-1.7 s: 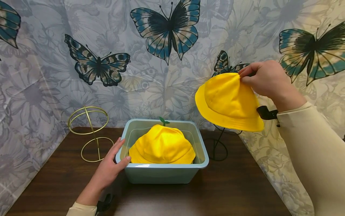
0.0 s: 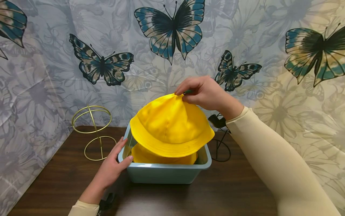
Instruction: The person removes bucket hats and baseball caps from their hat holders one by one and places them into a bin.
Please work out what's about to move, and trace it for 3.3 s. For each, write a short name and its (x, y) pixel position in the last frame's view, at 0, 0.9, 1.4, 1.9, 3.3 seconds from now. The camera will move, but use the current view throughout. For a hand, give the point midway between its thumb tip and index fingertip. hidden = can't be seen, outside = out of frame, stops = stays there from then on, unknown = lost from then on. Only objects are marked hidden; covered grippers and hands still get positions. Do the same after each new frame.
yellow bucket hat: (172, 125) (169, 136) (168, 136) (164, 141) (164, 142)
right hand: (184, 97) (182, 110) (179, 113) (176, 120) (197, 128)

